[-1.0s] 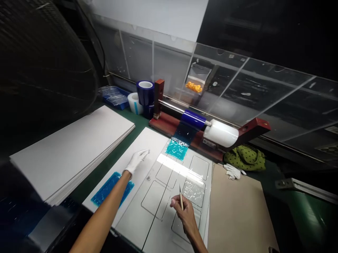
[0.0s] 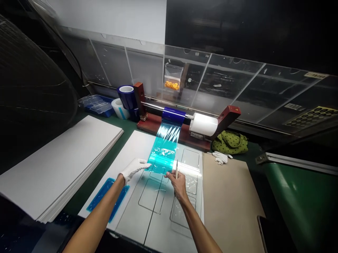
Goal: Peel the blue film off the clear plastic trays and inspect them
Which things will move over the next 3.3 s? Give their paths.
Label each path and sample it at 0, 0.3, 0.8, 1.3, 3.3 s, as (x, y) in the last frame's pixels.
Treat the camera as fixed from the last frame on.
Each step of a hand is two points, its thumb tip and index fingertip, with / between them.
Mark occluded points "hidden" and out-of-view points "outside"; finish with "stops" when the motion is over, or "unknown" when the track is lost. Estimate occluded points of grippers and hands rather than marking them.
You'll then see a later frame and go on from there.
slim utility knife: (177, 170) (165, 205) outside outside (213, 220)
blue film strip: (164, 151) (157, 168) (152, 184) (151, 186) (152, 181)
left hand: (147, 162)/(145, 167) (136, 196)/(133, 202) (113, 250)/(116, 251) (114, 249)/(118, 245) unknown
right hand: (168, 171)/(168, 173) (154, 207)/(158, 211) outside outside (219, 221)/(217, 223)

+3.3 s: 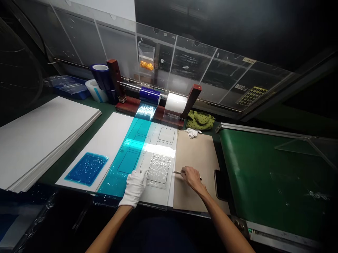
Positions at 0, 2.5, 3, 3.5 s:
slim utility knife: (180, 173) (172, 189) (180, 166) (178, 165)
clear plastic tray with film: (158, 171) (125, 164) (126, 162) (126, 162)
right hand: (183, 173)/(182, 175) (172, 190)/(172, 193) (181, 167)/(180, 168) (180, 167)/(179, 168)

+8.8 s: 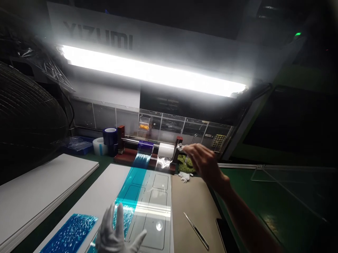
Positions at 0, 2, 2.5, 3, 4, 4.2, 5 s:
slim utility knife: (196, 231) (196, 231) (196, 231) (196, 231) outside outside outside
clear plastic tray: hidden (146, 221) (146, 221) outside outside outside hidden
clear plastic tray: hidden (178, 218) (179, 214) (181, 192) (181, 196) stops
left hand: (141, 222)/(118, 201) (151, 244)/(151, 195) (150, 236)/(148, 192) outside/(132, 232) outside outside unknown
right hand: (188, 153)/(182, 152) (178, 241)/(170, 188) (183, 234)/(172, 186) (180, 201)/(182, 181) outside unknown

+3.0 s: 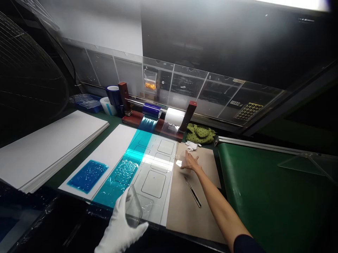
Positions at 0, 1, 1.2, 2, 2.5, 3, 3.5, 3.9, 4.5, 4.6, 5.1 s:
slim utility knife: (193, 193) outside outside outside outside (202, 227) (198, 209) stops
clear plastic tray: (133, 206) outside outside outside outside (166, 241) (158, 222) (155, 206) (154, 184) (154, 184) (151, 186)
left hand: (142, 216)/(127, 187) outside/(171, 242) outside unknown
right hand: (181, 167)/(186, 150) outside unknown

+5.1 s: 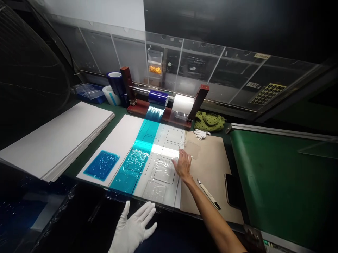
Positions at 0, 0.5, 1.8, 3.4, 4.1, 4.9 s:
slim utility knife: (209, 194) (209, 194) (209, 194) (209, 194) (205, 193) outside
clear plastic tray: (192, 150) (193, 146) (184, 230) hidden (164, 225) outside
left hand: (132, 205)/(150, 202) (133, 200)/(150, 194) (177, 250)/(190, 213) unknown
right hand: (174, 158)/(178, 149) (191, 141)/(188, 145) (199, 239)/(193, 240) (251, 246)/(249, 252) (211, 194)/(202, 195) outside

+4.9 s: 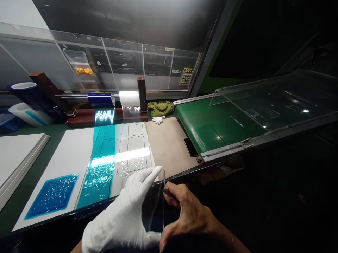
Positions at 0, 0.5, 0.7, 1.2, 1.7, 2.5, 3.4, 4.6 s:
slim utility knife: (167, 191) (171, 202) (171, 205) (175, 157) (172, 154) hidden hidden (134, 169)
clear plastic tray: (156, 202) (160, 206) (160, 205) (143, 179) (139, 177) (136, 142) stops
left hand: (163, 238)/(158, 169) (171, 247)/(171, 174) (171, 243)/(170, 172) (150, 193)/(131, 159) (138, 173)/(120, 158) (128, 190)/(93, 193) (130, 192)/(101, 195) (116, 189)/(121, 180)
right hand: outside/(171, 204) outside/(169, 215) (157, 251)/(172, 218) (179, 162)/(173, 154) (136, 190)/(142, 160) (139, 151)/(136, 134) (143, 143)/(143, 131) (132, 169)/(130, 172)

